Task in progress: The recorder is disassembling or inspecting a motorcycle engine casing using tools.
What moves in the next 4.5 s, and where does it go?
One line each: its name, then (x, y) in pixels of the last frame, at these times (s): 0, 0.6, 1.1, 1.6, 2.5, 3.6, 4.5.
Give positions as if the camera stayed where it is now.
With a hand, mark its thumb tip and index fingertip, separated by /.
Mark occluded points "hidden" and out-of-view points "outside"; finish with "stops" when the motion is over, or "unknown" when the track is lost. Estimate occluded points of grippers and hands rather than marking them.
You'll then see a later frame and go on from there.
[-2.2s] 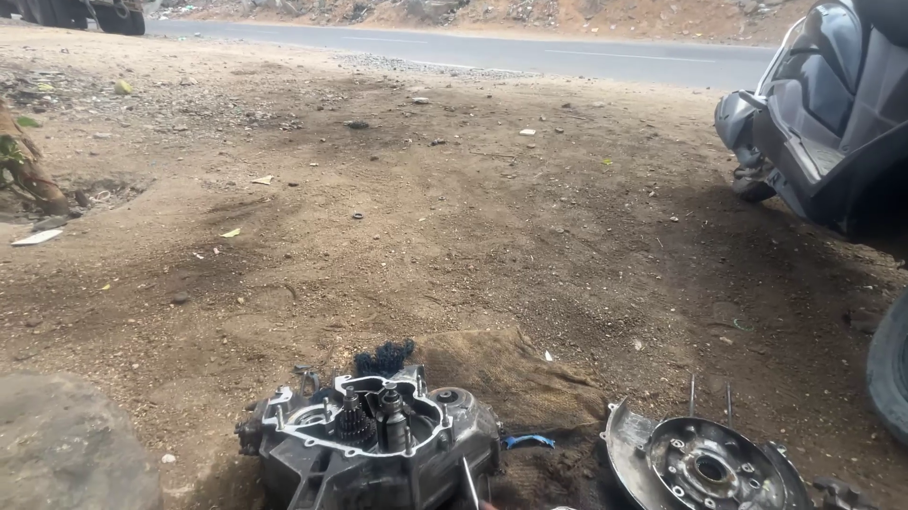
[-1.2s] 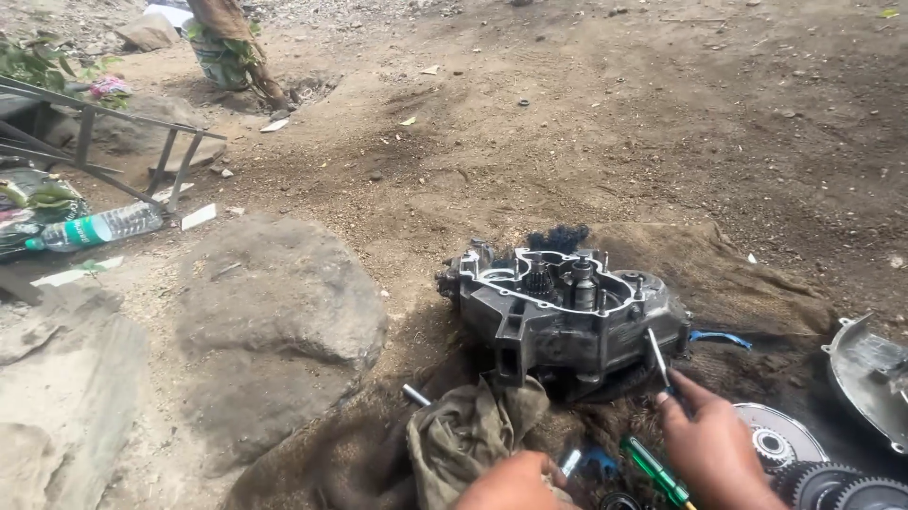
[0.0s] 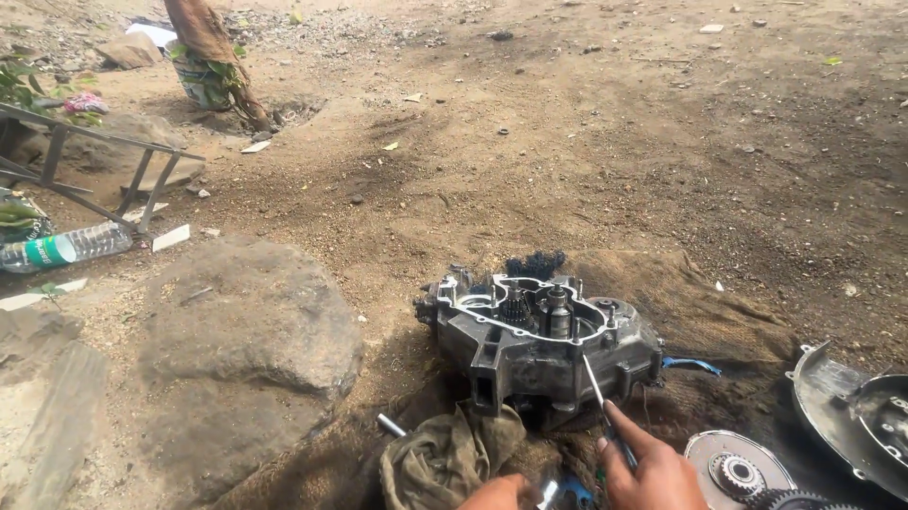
blue-handled screwdriver: (603, 407) (574, 387) (565, 389) (559, 386) (584, 408) (607, 422) (610, 402)
left hand: outside/(538, 493) (592, 409)/(579, 390) (570, 395)/(568, 404) (569, 423)/(570, 430) (594, 424)/(590, 426) (604, 413)/(603, 419) (598, 437)/(607, 448)
right hand: (614, 434)/(623, 402) (587, 413)/(595, 394) (618, 398)/(626, 377) (625, 395)/(635, 376) (604, 408)/(605, 401) (611, 426)/(601, 427) (604, 421)/(607, 402)

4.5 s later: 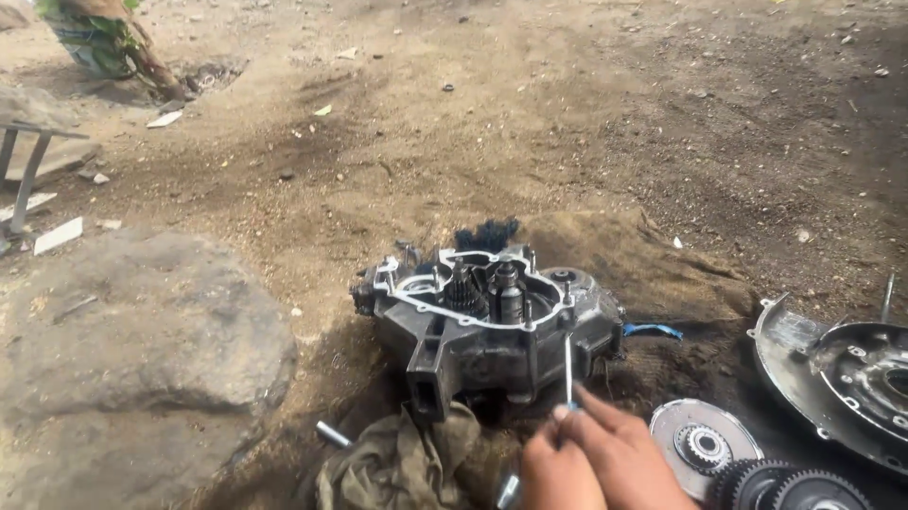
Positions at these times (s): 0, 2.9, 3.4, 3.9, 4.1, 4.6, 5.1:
blue-handled screwdriver: (570, 397) hidden hidden hidden hidden (598, 467) (621, 404)
right hand: (565, 418)/(568, 394) outside unknown

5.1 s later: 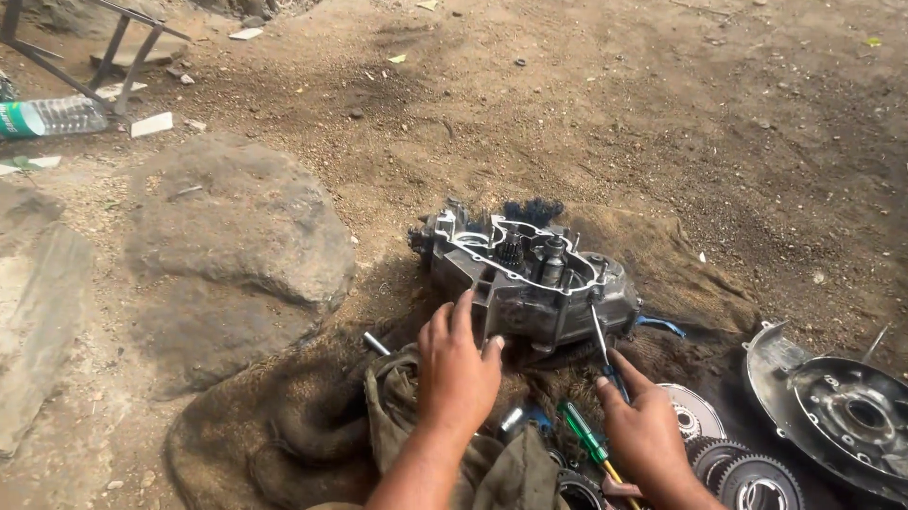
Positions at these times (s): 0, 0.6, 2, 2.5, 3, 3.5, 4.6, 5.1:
blue-handled screwdriver: (607, 363) (592, 363) (577, 370) (576, 374) (568, 367) (568, 360) (563, 357) (596, 344)
left hand: (501, 332)/(467, 283) (475, 329)/(444, 295) (474, 334)/(447, 298) (477, 334)/(450, 299) (478, 333)/(445, 295) (474, 334)/(448, 299) (466, 339)/(452, 299) (472, 335)/(457, 300)
right hand: (592, 381)/(609, 349) (585, 391)/(595, 356) (581, 401)/(592, 360) (576, 409)/(583, 363) (571, 403)/(580, 355) (573, 405)/(577, 360) (572, 404)/(577, 360) (602, 390)/(602, 350)

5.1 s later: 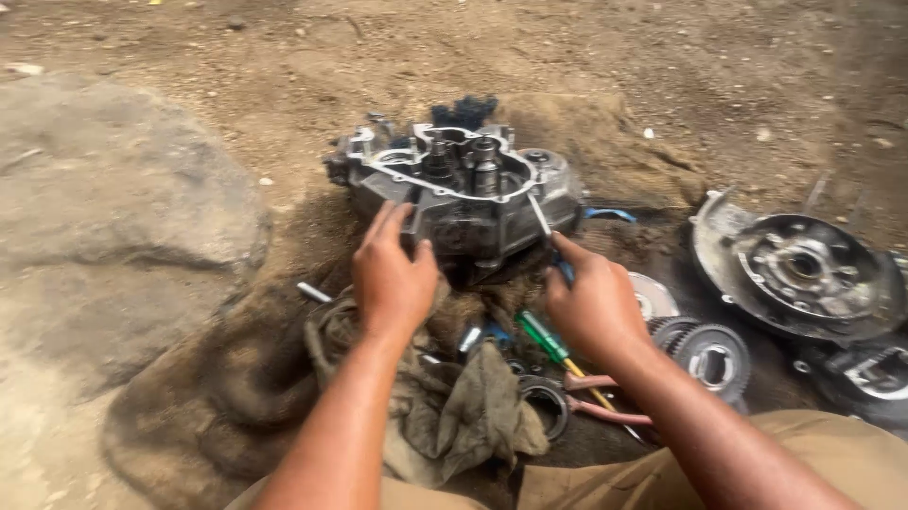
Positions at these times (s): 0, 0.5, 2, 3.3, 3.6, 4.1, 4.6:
blue-handled screwdriver: (550, 238) (550, 243) (540, 277) (532, 270) (522, 285) (513, 278) (519, 278)
left hand: (422, 245)/(402, 211) (425, 244)/(406, 208) (416, 251)/(399, 215) (410, 257)/(375, 226) (418, 251)/(388, 221) (415, 263)/(391, 241) (415, 257)/(384, 229)
right hand: (558, 282)/(557, 244) (553, 280)/(556, 236) (547, 304)/(557, 269) (540, 287)/(550, 262) (543, 290)/(551, 271) (511, 306)/(516, 274) (506, 309)/(516, 274)

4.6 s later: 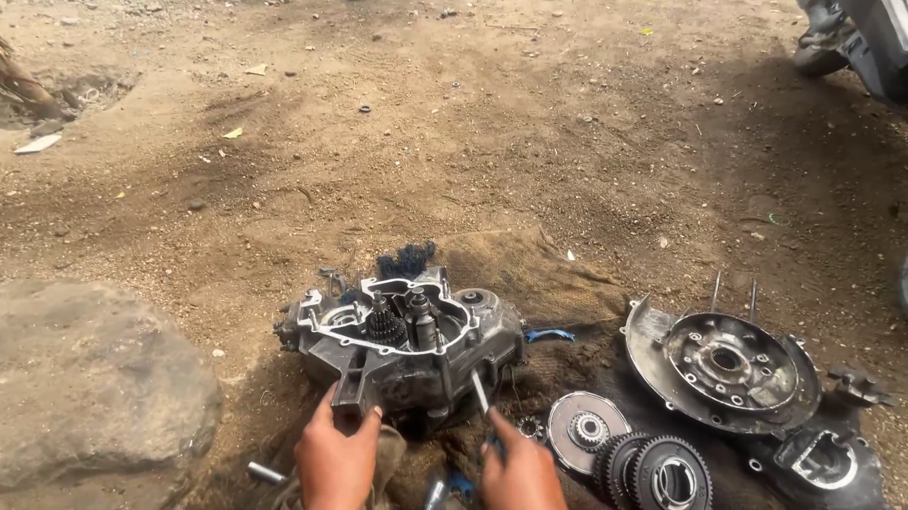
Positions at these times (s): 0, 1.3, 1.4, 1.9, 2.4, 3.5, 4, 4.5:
blue-handled screwdriver: (488, 415) (500, 407) (490, 401) (475, 423) (473, 420) (483, 417) (470, 415) (468, 404)
right hand: (479, 454)/(484, 411) (483, 446)/(488, 408) (496, 445)/(501, 418) (477, 451)/(482, 417) (469, 455)/(477, 406) (474, 454)/(478, 412) (473, 444)/(477, 403) (484, 430)/(490, 389)

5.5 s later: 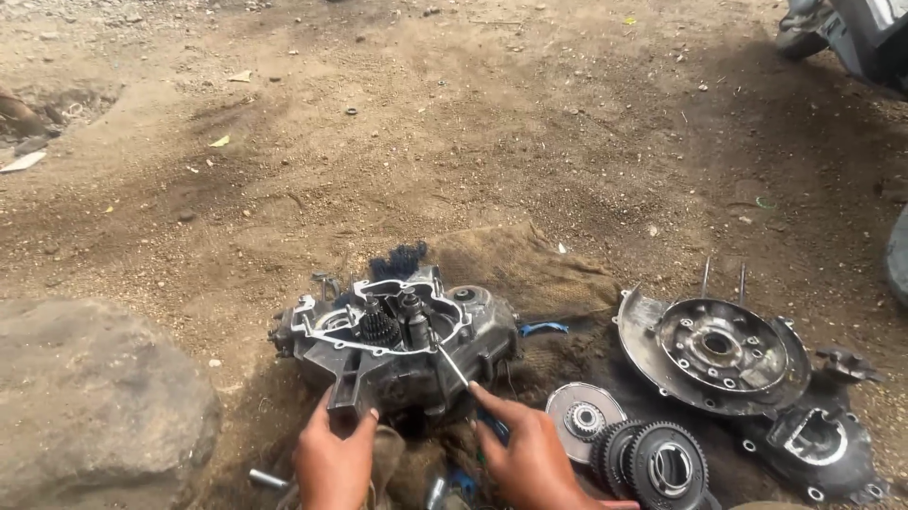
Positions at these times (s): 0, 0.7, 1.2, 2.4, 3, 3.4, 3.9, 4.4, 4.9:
blue-handled screwdriver: (470, 388) (478, 417) (470, 428) (495, 389) (474, 432) (491, 394) (453, 425) (460, 404) (470, 401)
right hand: (482, 444)/(479, 392) (489, 444)/(481, 393) (477, 455)/(481, 416) (492, 440)/(502, 409) (484, 459)/(488, 411) (490, 459)/(493, 418) (463, 465)/(467, 430) (475, 418)/(476, 394) (476, 410)/(485, 397)

